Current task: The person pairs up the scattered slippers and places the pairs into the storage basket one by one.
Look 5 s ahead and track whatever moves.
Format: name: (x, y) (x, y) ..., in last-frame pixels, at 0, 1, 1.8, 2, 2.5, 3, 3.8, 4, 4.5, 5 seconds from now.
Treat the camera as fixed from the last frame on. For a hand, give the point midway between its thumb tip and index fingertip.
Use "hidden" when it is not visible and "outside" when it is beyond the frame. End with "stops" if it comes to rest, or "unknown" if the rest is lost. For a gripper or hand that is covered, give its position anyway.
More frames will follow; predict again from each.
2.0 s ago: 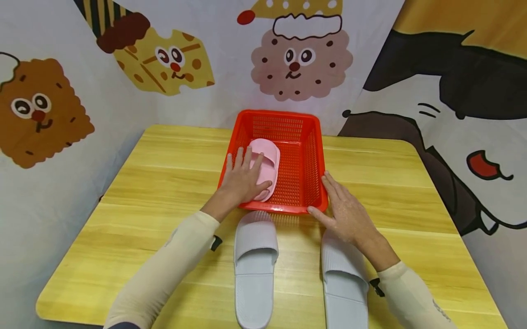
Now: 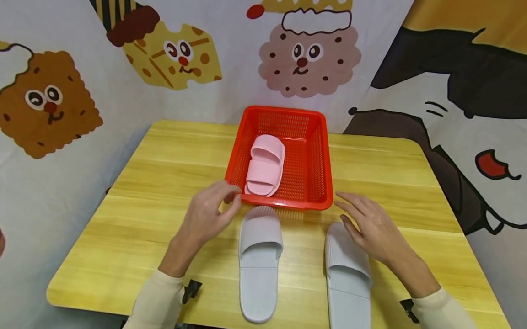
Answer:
light gray slipper: (348, 284) (349, 285) (348, 286) (346, 287) (344, 286) (340, 284) (335, 284) (334, 286) (329, 281) (325, 271)
left hand: (241, 197) (263, 238) (268, 244) (267, 245) (267, 245) (267, 242) (266, 245) (267, 244) (265, 245) (264, 250)
right hand: (340, 211) (346, 251) (350, 256) (349, 259) (348, 262) (352, 258) (346, 268) (346, 269) (346, 270) (345, 265)

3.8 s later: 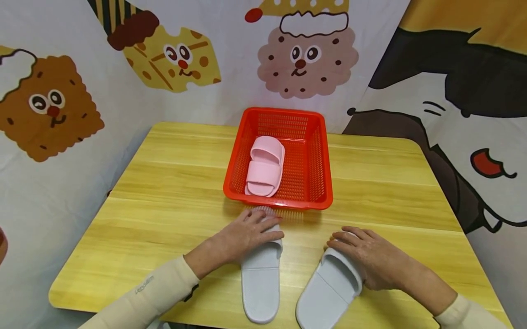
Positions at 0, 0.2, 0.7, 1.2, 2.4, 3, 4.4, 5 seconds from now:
light gray slipper: (261, 264) (261, 263) (263, 265) (263, 264) (265, 260) (265, 254) (279, 251) (279, 250)
light gray slipper: (334, 282) (333, 284) (328, 280) (324, 269) (320, 259) (311, 253) (306, 251) (306, 251)
left hand: (267, 244) (267, 244) (265, 244) (265, 250) (265, 252) (269, 249) (279, 252) (280, 252)
right hand: (345, 266) (345, 267) (345, 268) (344, 263) (338, 259) (332, 255) (310, 251) (310, 251)

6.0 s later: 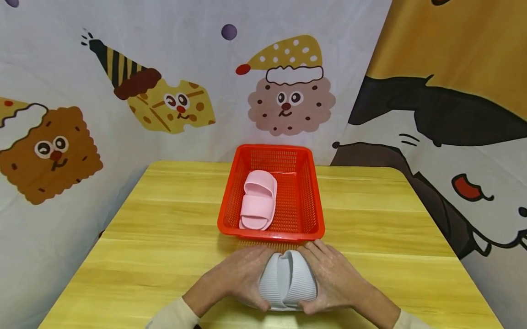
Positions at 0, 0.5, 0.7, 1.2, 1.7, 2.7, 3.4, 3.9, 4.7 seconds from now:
light gray slipper: (273, 281) (273, 279) (272, 279) (269, 279) (271, 284) (269, 287) (267, 269) (262, 247) (260, 227)
light gray slipper: (296, 279) (298, 278) (298, 277) (294, 276) (293, 282) (293, 284) (292, 264) (283, 237) (276, 213)
left hand: (275, 283) (274, 281) (273, 280) (269, 280) (266, 284) (263, 285) (263, 266) (256, 244) (254, 222)
right hand: (297, 280) (298, 277) (298, 276) (297, 276) (317, 229) unknown

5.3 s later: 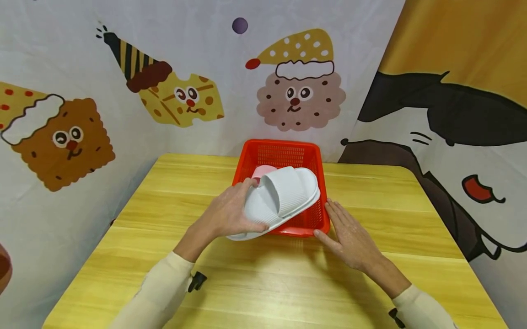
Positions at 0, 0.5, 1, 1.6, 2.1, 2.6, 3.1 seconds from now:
light gray slipper: (266, 212) (269, 200) (270, 190) (273, 193) (284, 204) (287, 203) (293, 204)
light gray slipper: (281, 196) (281, 184) (281, 176) (280, 181) (288, 188) (291, 188) (295, 188)
left hand: (264, 205) (268, 193) (274, 184) (275, 185) (283, 182) (277, 202) (280, 205)

